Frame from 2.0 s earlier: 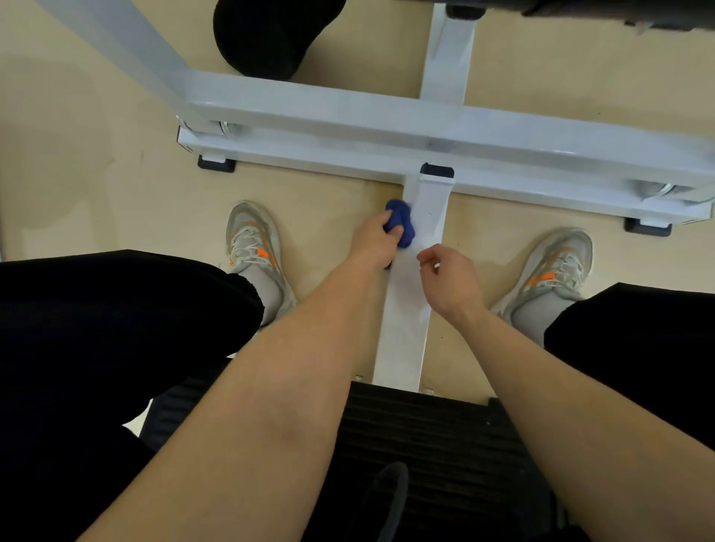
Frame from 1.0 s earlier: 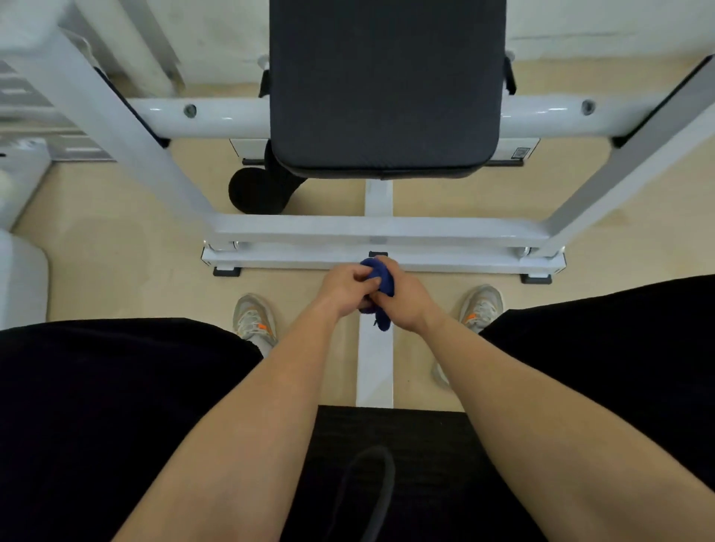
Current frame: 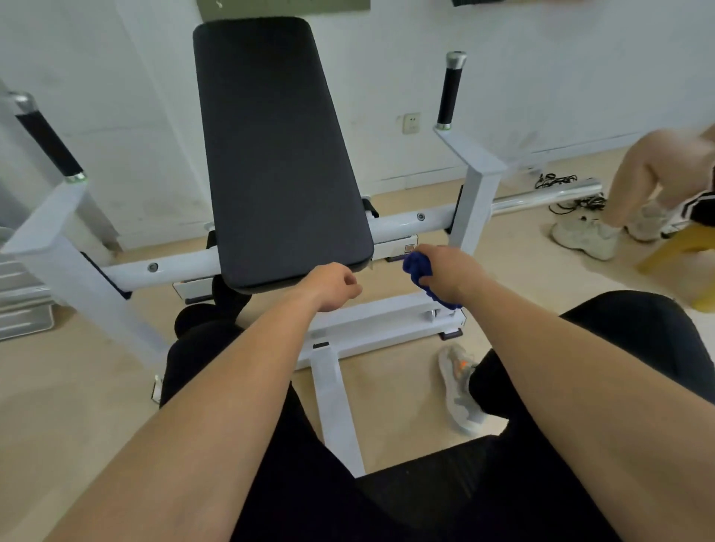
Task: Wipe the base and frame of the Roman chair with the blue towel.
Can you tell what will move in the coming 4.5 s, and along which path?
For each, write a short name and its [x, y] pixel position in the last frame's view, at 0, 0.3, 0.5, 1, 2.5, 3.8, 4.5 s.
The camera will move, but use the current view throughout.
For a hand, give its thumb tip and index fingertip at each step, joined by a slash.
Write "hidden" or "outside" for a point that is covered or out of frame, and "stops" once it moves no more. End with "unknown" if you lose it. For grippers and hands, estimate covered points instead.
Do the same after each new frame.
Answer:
blue towel: [422, 272] [425, 262] [421, 248] [416, 224] [418, 229] [471, 153] [584, 60]
left hand: [359, 287]/[354, 292] [387, 268]/[383, 255] [412, 253]/[410, 227] [399, 185]/[405, 187] [416, 212]/[419, 212] [463, 137]/[462, 141] [521, 43]/[506, 66]
right hand: [425, 280]/[411, 263] [435, 270]/[414, 255] [426, 250]/[426, 234] [436, 220]/[443, 218] [432, 225]/[426, 237] [478, 146]/[480, 152] [588, 37]/[568, 47]

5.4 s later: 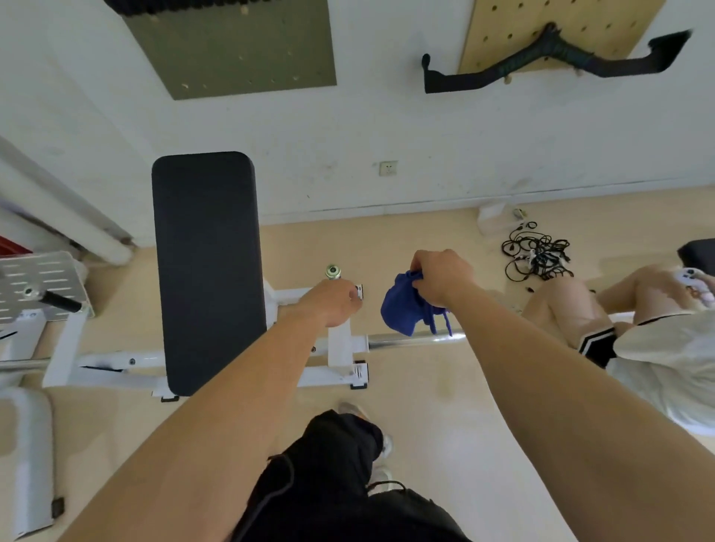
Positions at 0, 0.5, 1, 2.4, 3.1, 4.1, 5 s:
blue towel: [408, 305] [425, 227] [446, 196] [374, 187] [344, 276] [326, 289] [286, 296]
left hand: [354, 300]/[350, 309] [376, 233]/[376, 243] [410, 226]/[408, 238] [386, 215]/[382, 223] [343, 283]/[339, 287] [326, 291]/[320, 294] [283, 297]/[288, 300]
right hand: [425, 277]/[416, 271] [434, 204]/[427, 204] [443, 178]/[439, 180] [362, 183]/[359, 185] [342, 271]/[329, 277] [322, 283]/[319, 288] [281, 291]/[281, 293]

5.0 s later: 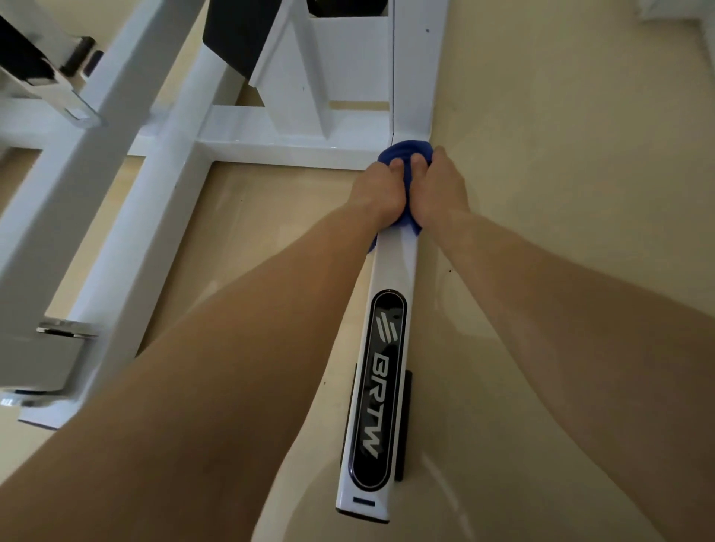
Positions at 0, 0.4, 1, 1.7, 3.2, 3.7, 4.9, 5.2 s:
blue towel: [406, 179] [397, 254] [370, 472] [397, 304] [399, 252] outside outside outside
left hand: [392, 159]/[392, 187] [381, 243]/[383, 261] [354, 466]/[362, 433] [380, 285]/[381, 295] [389, 229]/[380, 207] outside outside outside
right hand: [420, 154]/[420, 164] [407, 238]/[413, 223] [382, 472]/[375, 413] [408, 281]/[398, 268] [420, 221]/[424, 205] outside outside outside

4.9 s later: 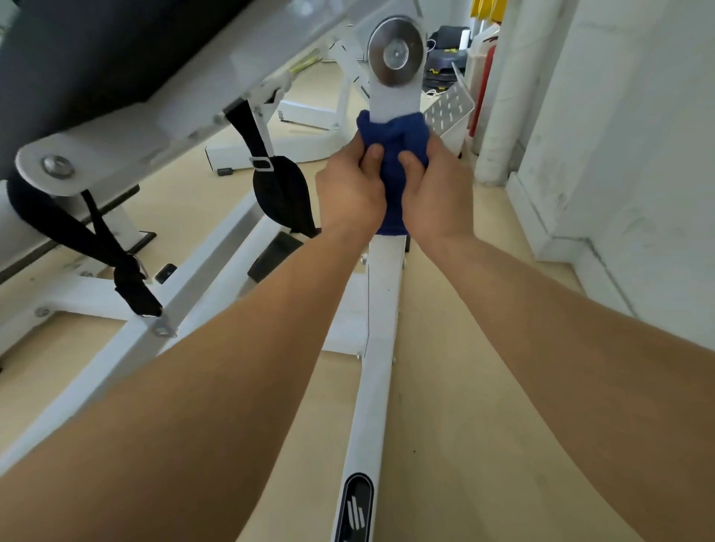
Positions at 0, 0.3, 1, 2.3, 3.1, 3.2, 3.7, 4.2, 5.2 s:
blue towel: [393, 165] [390, 185] [387, 246] [379, 331] [347, 395] [332, 399] [294, 302] [314, 310] [357, 284]
left hand: [367, 145]/[378, 156] [367, 153]/[374, 167] [366, 232]/[374, 231] [358, 327]/[363, 334] [350, 384]/[348, 379] [330, 382]/[330, 374] [276, 291]/[276, 295] [295, 292]/[296, 302] [352, 270]/[354, 264]
right hand: [410, 154]/[408, 144] [408, 164]/[404, 169] [401, 226]/[396, 228] [393, 325]/[393, 337] [356, 380]/[338, 379] [347, 386]/[320, 375] [354, 391]/[352, 379] [353, 393]/[351, 390] [355, 401]/[350, 402]

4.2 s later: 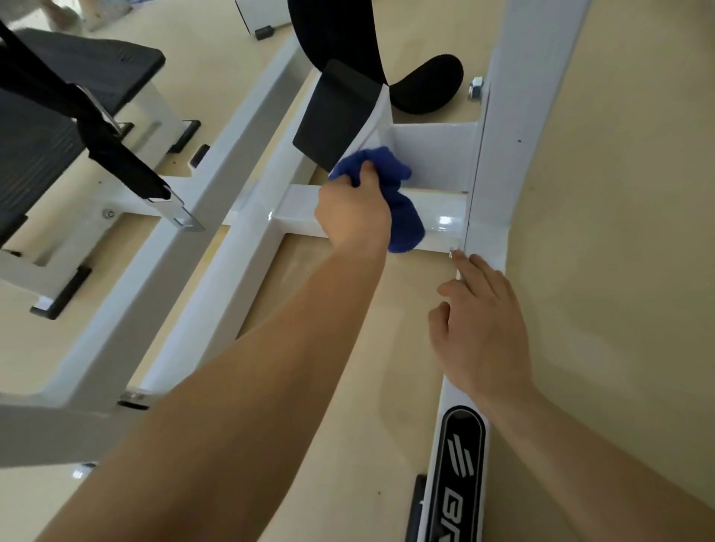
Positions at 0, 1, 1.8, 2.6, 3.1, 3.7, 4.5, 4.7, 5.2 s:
blue towel: [388, 192] [457, 141] [446, 151] [450, 174] [444, 219] [423, 232] [330, 235] [382, 245] [423, 260]
left hand: [360, 165]/[362, 181] [451, 113]/[452, 107] [430, 153]/[439, 105] [438, 150]/[436, 144] [426, 200]/[429, 194] [428, 252]/[433, 222] [315, 226]/[305, 224] [356, 239]/[364, 246] [417, 241]/[415, 256]
right hand: [449, 304]/[443, 298] [450, 313]/[443, 313] [451, 310]/[441, 311] [450, 313]/[441, 315] [451, 311]/[441, 310] [452, 300]/[444, 313] [449, 306]/[448, 312] [451, 307]/[450, 311] [449, 304]/[446, 306]

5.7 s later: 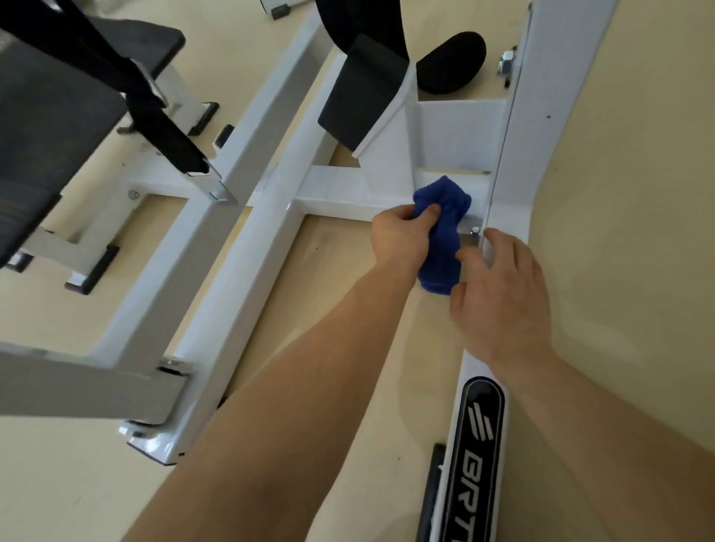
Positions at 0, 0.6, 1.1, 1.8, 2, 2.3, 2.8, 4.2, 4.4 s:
blue towel: [441, 231] [337, 187] [335, 170] [374, 258] [427, 253] [560, 209] outside outside outside
left hand: [432, 211]/[433, 221] [316, 190]/[324, 180] [326, 168]/[333, 163] [371, 238]/[379, 229] [427, 220]/[423, 214] [550, 171]/[573, 170] [411, 4]/[392, 2] [399, 170]/[397, 152] [408, 169]/[408, 154]
right hand: [470, 287]/[470, 264] [424, 282]/[448, 262] [424, 287]/[451, 282] [425, 271]/[431, 267] [457, 277]/[453, 226] [570, 197]/[595, 108] outside outside outside

